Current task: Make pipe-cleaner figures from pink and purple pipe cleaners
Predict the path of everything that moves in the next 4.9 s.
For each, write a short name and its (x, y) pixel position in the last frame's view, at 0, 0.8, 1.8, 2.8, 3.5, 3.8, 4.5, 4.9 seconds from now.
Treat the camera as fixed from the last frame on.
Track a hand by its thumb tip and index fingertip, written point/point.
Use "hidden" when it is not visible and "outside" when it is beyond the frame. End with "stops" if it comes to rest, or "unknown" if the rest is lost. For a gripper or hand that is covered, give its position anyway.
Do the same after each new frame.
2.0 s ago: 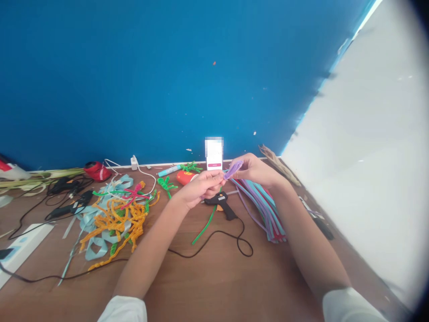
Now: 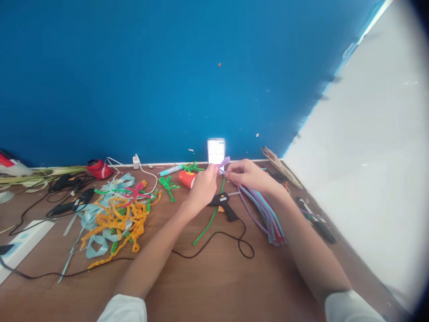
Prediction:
folded purple pipe-cleaner figure: (222, 167) (224, 176) (227, 192) (230, 189) (224, 165) (230, 173) (219, 162) (227, 170)
left hand: (217, 169)/(218, 176) (220, 178)/(219, 187) (219, 191)/(215, 201) (225, 188)/(218, 198) (223, 166)/(221, 176) (229, 174)/(220, 185) (216, 160)/(215, 173) (225, 171)/(222, 182)
right hand: (227, 177)/(230, 183) (228, 177)/(228, 181) (228, 188)/(230, 192) (227, 179)/(232, 181) (224, 173)/(226, 178) (232, 173)/(234, 175) (221, 168)/(222, 175) (227, 172)/(229, 173)

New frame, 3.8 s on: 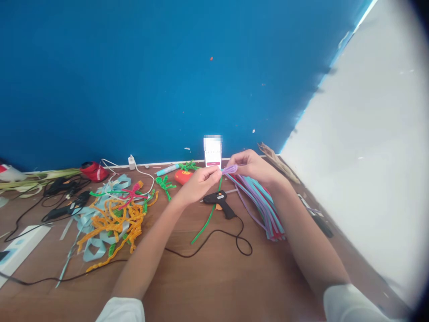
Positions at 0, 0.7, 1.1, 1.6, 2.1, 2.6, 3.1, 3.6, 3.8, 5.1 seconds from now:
folded purple pipe-cleaner figure: (225, 171) (212, 160) (221, 168) (222, 180) (212, 162) (213, 163) (215, 161) (225, 190) (223, 187) (223, 194)
left hand: (223, 172)/(214, 184) (210, 158)/(209, 171) (219, 169)/(217, 181) (221, 183)/(218, 187) (213, 163)/(212, 174) (212, 167)/(211, 171) (213, 161)/(213, 172) (224, 195)/(217, 202) (222, 190)/(216, 197) (222, 197)/(209, 203)
right hand: (226, 171)/(228, 173) (214, 166)/(216, 173) (221, 170)/(224, 171) (218, 166)/(225, 179) (212, 168)/(216, 182) (212, 168)/(216, 173) (215, 166)/(217, 175) (220, 182)/(226, 185) (218, 179)/(226, 187) (223, 191)/(224, 195)

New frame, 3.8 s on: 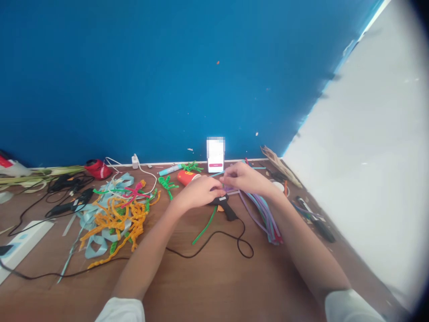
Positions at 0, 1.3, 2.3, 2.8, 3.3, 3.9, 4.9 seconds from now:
folded purple pipe-cleaner figure: (227, 189) (227, 196) (220, 161) (218, 178) (216, 180) (220, 162) (221, 164)
left hand: (225, 191)/(219, 199) (225, 199)/(212, 204) (218, 162)/(216, 174) (216, 179)/(209, 192) (215, 182)/(210, 194) (221, 170)/(221, 171) (207, 157)/(210, 159)
right hand: (221, 181)/(229, 188) (227, 193)/(227, 197) (223, 162)/(224, 167) (216, 181)/(218, 176) (215, 187)/(211, 186) (220, 168)/(217, 164) (225, 158)/(224, 160)

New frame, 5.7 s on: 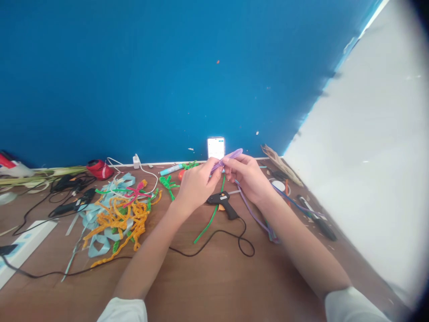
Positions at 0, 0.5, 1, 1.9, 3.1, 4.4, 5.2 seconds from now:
left hand: (220, 168)/(220, 168) (220, 167)/(221, 172) (218, 168)/(220, 171) (219, 169)/(218, 173) (223, 172)/(221, 178) (222, 170)/(218, 177) (223, 174)/(219, 183)
right hand: (222, 159)/(225, 166) (221, 161)/(224, 166) (223, 160)/(223, 165) (222, 161)/(226, 170) (221, 161)/(222, 165) (220, 162)/(221, 165) (219, 168)/(221, 170)

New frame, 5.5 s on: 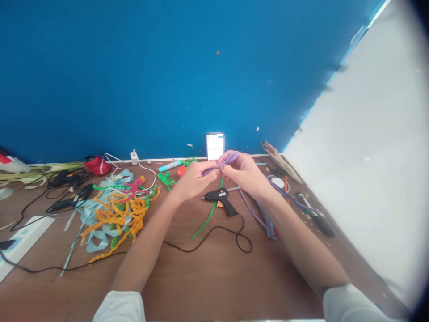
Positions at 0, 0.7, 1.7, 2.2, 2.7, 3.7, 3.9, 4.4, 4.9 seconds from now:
folded purple pipe-cleaner figure: (221, 165) (217, 167) (219, 166) (217, 166) (209, 160) (221, 163) stops
left hand: (221, 170)/(218, 180) (219, 172)/(211, 183) (221, 172)/(214, 181) (222, 170)/(218, 178) (217, 165)/(217, 167) (222, 165)/(221, 175) (222, 166)/(220, 176) stops
right hand: (219, 168)/(219, 167) (214, 166)/(221, 157) (218, 168)/(220, 150) (226, 156)/(221, 158) (226, 178)/(232, 183) (230, 158)/(222, 158) (228, 158)/(225, 153) (228, 159)/(226, 162) (225, 160)/(226, 163)

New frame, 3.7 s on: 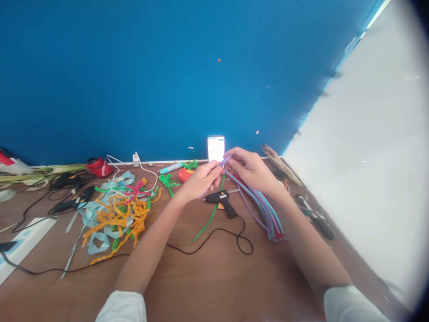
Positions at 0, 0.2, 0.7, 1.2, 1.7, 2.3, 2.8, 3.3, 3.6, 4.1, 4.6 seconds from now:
left hand: (223, 167)/(222, 177) (223, 168)/(221, 178) (222, 169)/(220, 181) (220, 168)/(218, 178) (219, 173)/(214, 185) (218, 164)/(219, 178) (219, 165)/(217, 166) (218, 169)/(221, 170) (220, 163)/(215, 163) (221, 163)/(220, 165) (219, 167)/(217, 167)
right hand: (230, 161)/(223, 160) (229, 160)/(226, 156) (229, 162)/(227, 165) (226, 163)/(227, 165) (226, 167)/(222, 171) (218, 162)/(220, 166) (221, 167)/(222, 170) (223, 171)/(229, 175) (222, 165)/(222, 168) (221, 165)/(221, 170) (218, 166)/(219, 170)

